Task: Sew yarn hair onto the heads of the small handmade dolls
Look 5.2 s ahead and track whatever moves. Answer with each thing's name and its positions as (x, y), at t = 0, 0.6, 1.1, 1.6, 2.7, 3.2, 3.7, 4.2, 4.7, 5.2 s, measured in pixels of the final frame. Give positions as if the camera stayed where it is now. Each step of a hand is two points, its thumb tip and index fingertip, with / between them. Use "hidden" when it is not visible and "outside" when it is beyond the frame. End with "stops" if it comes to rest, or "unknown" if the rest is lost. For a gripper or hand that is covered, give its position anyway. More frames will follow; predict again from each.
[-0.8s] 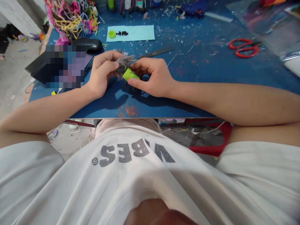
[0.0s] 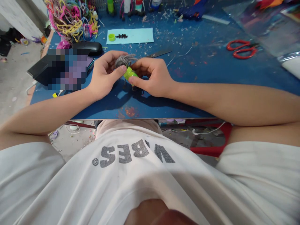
left hand: (127, 71)/(125, 58) (127, 74)/(125, 61) (128, 75)/(125, 64) (129, 72)/(127, 68) (120, 66)/(126, 55) (121, 68)/(126, 53) (122, 68)/(126, 52) (123, 67)/(127, 49) (120, 64)/(125, 51) (124, 67)/(125, 56)
right hand: (124, 81)/(128, 76) (125, 84)/(128, 77) (124, 86)/(127, 78) (125, 87)/(128, 79) (124, 79)/(131, 76) (124, 78)/(131, 74) (124, 77)/(131, 73) (125, 75)/(131, 72) (125, 75)/(131, 72) (123, 79)/(130, 74)

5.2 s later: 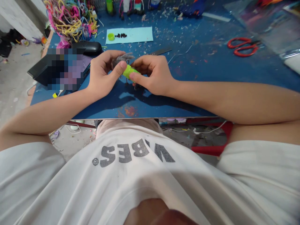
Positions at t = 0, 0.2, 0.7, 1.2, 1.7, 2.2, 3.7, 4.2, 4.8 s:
gray-haired doll with lime-green body: (128, 70) (128, 71) (129, 65) (129, 68) (123, 70) (127, 87) (116, 83) (119, 88) (120, 91)
long needle with pale thread: (171, 59) (171, 59) (171, 59) (171, 59) (171, 59) hidden (138, 68) (138, 75) (149, 84)
left hand: (124, 67)/(125, 56) (125, 66)/(126, 57) (122, 72)/(123, 45) (133, 77)/(127, 48) (126, 62)/(127, 67) (126, 75)/(137, 84) (118, 71)/(125, 79) (120, 74)/(125, 90) (124, 80)/(129, 94)
right hand: (122, 79)/(129, 74) (122, 79)/(130, 75) (130, 67)/(129, 69) (135, 71)/(130, 74) (145, 43)/(152, 45) (168, 59)/(170, 64) (134, 63)/(136, 83) (127, 86)/(131, 87) (146, 83)/(145, 93)

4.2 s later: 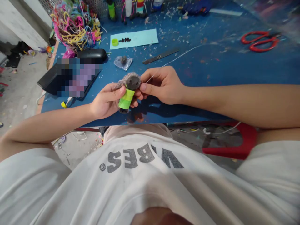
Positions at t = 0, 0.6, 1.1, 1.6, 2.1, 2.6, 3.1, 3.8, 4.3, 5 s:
gray-haired doll with lime-green body: (127, 94) (128, 97) (128, 99) (129, 100) (131, 97) (132, 98) (132, 98) (132, 99) (132, 98) (129, 95)
long needle with pale thread: (148, 81) (160, 88) (156, 87) (151, 91) (153, 90) (154, 91) (154, 90) (154, 90) (153, 90) (155, 89)
left hand: (128, 80)/(133, 95) (133, 86)/(137, 99) (137, 87)/(144, 81) (139, 90)/(143, 88) (137, 89)/(139, 73) (135, 94)/(144, 79) (136, 94)/(145, 80) (135, 93)/(145, 80) (135, 92)/(144, 80) (132, 86)/(142, 78)
right hand: (137, 92)/(140, 92) (157, 88)/(154, 97) (154, 89)/(146, 94) (148, 92)/(150, 98) (149, 88)/(148, 95) (145, 90)/(143, 94) (147, 90)/(144, 94) (148, 90)/(145, 95) (145, 91)/(141, 94) (149, 89)/(145, 94)

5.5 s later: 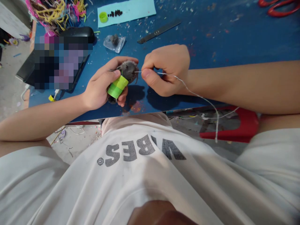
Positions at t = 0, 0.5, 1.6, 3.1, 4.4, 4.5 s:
gray-haired doll with lime-green body: (120, 83) (119, 82) (127, 77) (128, 81) (128, 77) (128, 77)
long needle with pale thread: (150, 72) (151, 76) (150, 76) (149, 77) stops
left hand: (123, 72)/(135, 65) (123, 70)/(135, 66) (126, 78)/(129, 48) (129, 84)/(131, 53) (129, 89)/(119, 54) unknown
right hand: (138, 77)/(139, 80) (142, 76)/(146, 81) (140, 82)/(141, 85) (139, 80)/(135, 84) (134, 88)/(135, 83) (134, 88)/(135, 83)

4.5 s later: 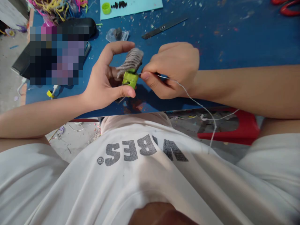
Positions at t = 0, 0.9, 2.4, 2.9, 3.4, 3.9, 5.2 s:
gray-haired doll with lime-green body: (131, 74) (131, 76) (117, 69) (105, 56) (109, 49) (113, 69) (116, 64)
long needle with pale thread: (151, 74) (152, 74) (156, 68) (146, 66) (152, 75) (142, 92) (145, 64)
right hand: (137, 85)/(138, 80) (139, 82)/(136, 83) (143, 71)/(143, 80) (134, 64)/(134, 78) (137, 73)/(140, 86) (127, 97)/(134, 106) (151, 61)/(138, 77)

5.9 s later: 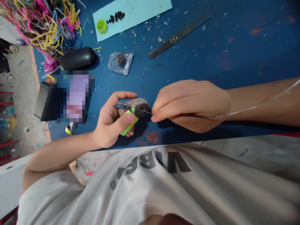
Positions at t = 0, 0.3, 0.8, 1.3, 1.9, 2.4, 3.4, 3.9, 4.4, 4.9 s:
gray-haired doll with lime-green body: (132, 117) (132, 117) (131, 117) (131, 117) (132, 117) (131, 115) (131, 115) (122, 105) stops
long needle with pale thread: (156, 115) (155, 114) (154, 113) (154, 113) (154, 111) (153, 109) (159, 107) (166, 84) (179, 40) (144, 81)
left hand: (136, 110)/(134, 98) (134, 110)/(135, 98) (135, 109)/(135, 96) (134, 109)/(134, 96) (135, 108)/(134, 95) (134, 106)/(132, 94) (133, 107)/(132, 95) (115, 100)/(121, 85) (116, 97)/(121, 88) (116, 96)/(122, 86)
right hand: (166, 114)/(151, 123) (166, 112)/(149, 122) (164, 110)/(148, 120) (161, 109)/(147, 120) (159, 109)/(146, 119) (161, 108)/(148, 118) (162, 103)/(151, 117) unknown

